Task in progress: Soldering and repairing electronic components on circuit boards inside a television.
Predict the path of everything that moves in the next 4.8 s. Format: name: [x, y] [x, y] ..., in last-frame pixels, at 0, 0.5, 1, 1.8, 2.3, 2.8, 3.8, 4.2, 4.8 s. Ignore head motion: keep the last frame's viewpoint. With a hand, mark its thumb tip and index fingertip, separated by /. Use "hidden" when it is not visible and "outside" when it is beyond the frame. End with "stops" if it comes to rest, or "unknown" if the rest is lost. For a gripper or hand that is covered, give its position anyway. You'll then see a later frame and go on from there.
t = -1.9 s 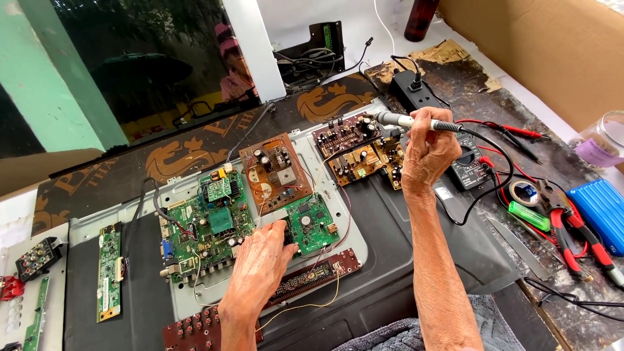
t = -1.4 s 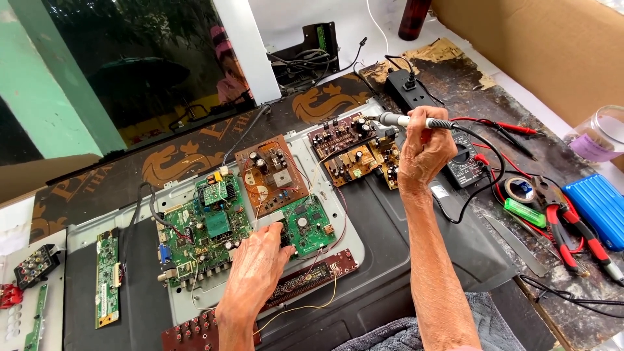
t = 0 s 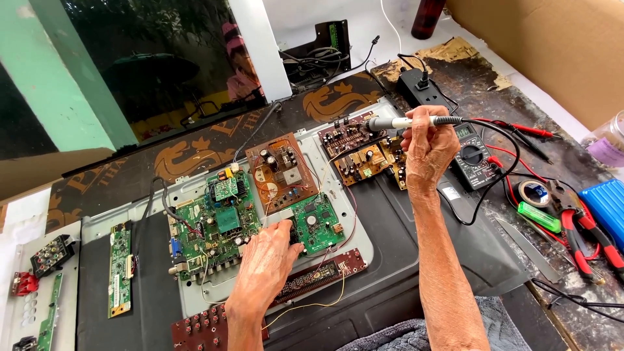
white and grey soldering iron: [399, 123] [396, 125] [390, 129] [383, 131] [378, 133] [389, 128] [401, 131] stops
right hand: [422, 109]/[411, 119] [419, 110]/[408, 120] [410, 114]/[399, 124] [405, 114]/[394, 126] [398, 118]/[389, 128] [411, 113]/[400, 123] [425, 110]/[411, 124] [434, 110]/[415, 126] [431, 110]/[413, 125]

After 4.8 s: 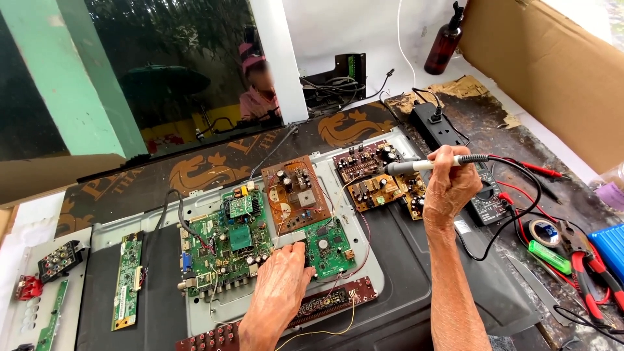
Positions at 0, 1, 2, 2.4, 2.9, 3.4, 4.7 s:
white and grey soldering iron: [418, 166] [372, 165] [377, 164] [443, 140] [491, 34] [460, 128] [444, 128]
left hand: [312, 269]/[301, 266] [297, 263]/[296, 261] [225, 248]/[233, 229] [227, 252]/[234, 232] [244, 256]/[248, 229] [262, 258]/[267, 232] [275, 253]/[280, 235]
right hand: [451, 148]/[432, 161] [392, 151]/[383, 160] [396, 150]/[389, 159] [489, 127]/[462, 131] [566, 18]/[535, 39] [484, 120]/[473, 126] [444, 120]/[443, 114]

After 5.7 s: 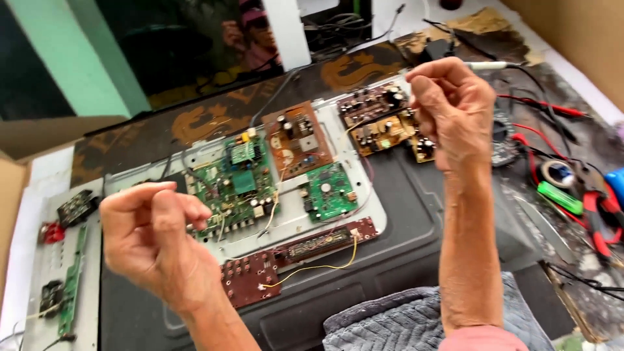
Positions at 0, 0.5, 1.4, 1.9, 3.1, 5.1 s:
left hand: [165, 191]/[171, 197] [146, 194]/[160, 209] [161, 185]/[175, 190] [162, 186]/[176, 190] unknown
right hand: [409, 80]/[411, 80] [366, 122]/[370, 124] [360, 138]/[357, 140] [381, 127]/[384, 128] [368, 130]/[371, 134] [366, 131]/[372, 135]

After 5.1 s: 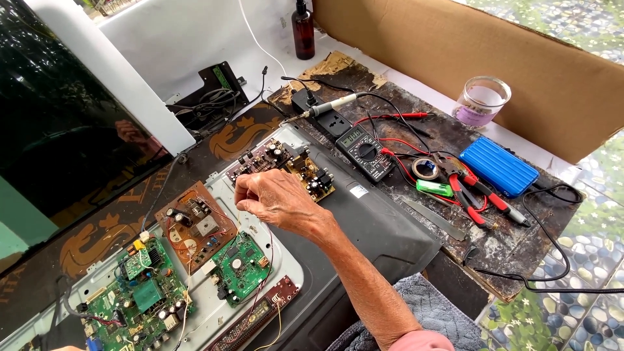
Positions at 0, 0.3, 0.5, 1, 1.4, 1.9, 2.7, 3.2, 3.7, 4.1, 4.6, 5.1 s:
right hand: [241, 207]/[248, 209] [239, 206]/[247, 209] [239, 208]/[248, 211] [248, 210]/[247, 215] [263, 215]/[264, 217] [273, 212]/[280, 211] [266, 229]/[268, 230] [264, 231]/[267, 234] [263, 233]/[267, 233] [250, 252]/[256, 256] [242, 278]/[244, 282] [237, 278]/[228, 282]

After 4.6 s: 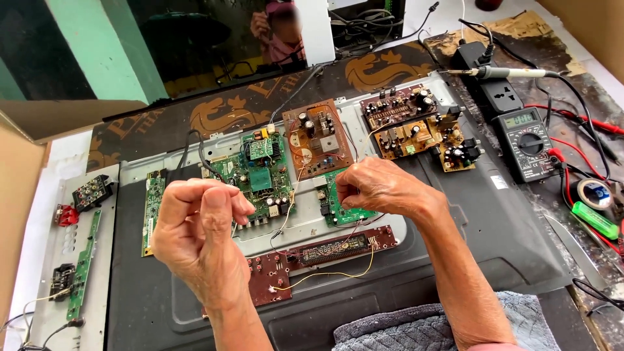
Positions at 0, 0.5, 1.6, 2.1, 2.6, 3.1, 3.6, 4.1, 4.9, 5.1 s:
left hand: [216, 191]/[228, 196] [218, 192]/[231, 198] [225, 190]/[238, 195] [226, 189]/[238, 195] [226, 190]/[240, 196] [229, 190]/[241, 194] [233, 188]/[244, 194] [233, 188]/[244, 193] [213, 182]/[214, 190] [209, 186]/[210, 189]
right hand: [351, 203]/[352, 209] [343, 202]/[332, 201] [346, 184]/[336, 187] [350, 164]/[345, 170] [356, 155]/[354, 159] [378, 140]/[373, 142] [391, 125]/[387, 128] [377, 137]/[371, 140] [363, 144]/[360, 152] [362, 145]/[360, 153]

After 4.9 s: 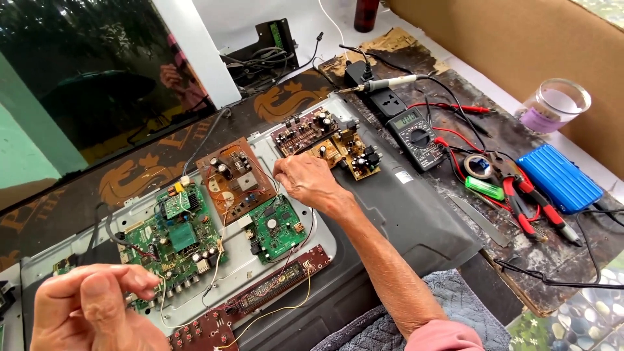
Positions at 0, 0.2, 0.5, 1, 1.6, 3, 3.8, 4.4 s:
left hand: [97, 267]/[109, 272] [97, 271]/[106, 271] [99, 270]/[110, 269] [105, 271]/[114, 266] [107, 268]/[115, 264] [116, 268]/[136, 270] [116, 268]/[139, 269] [109, 268]/[131, 265]

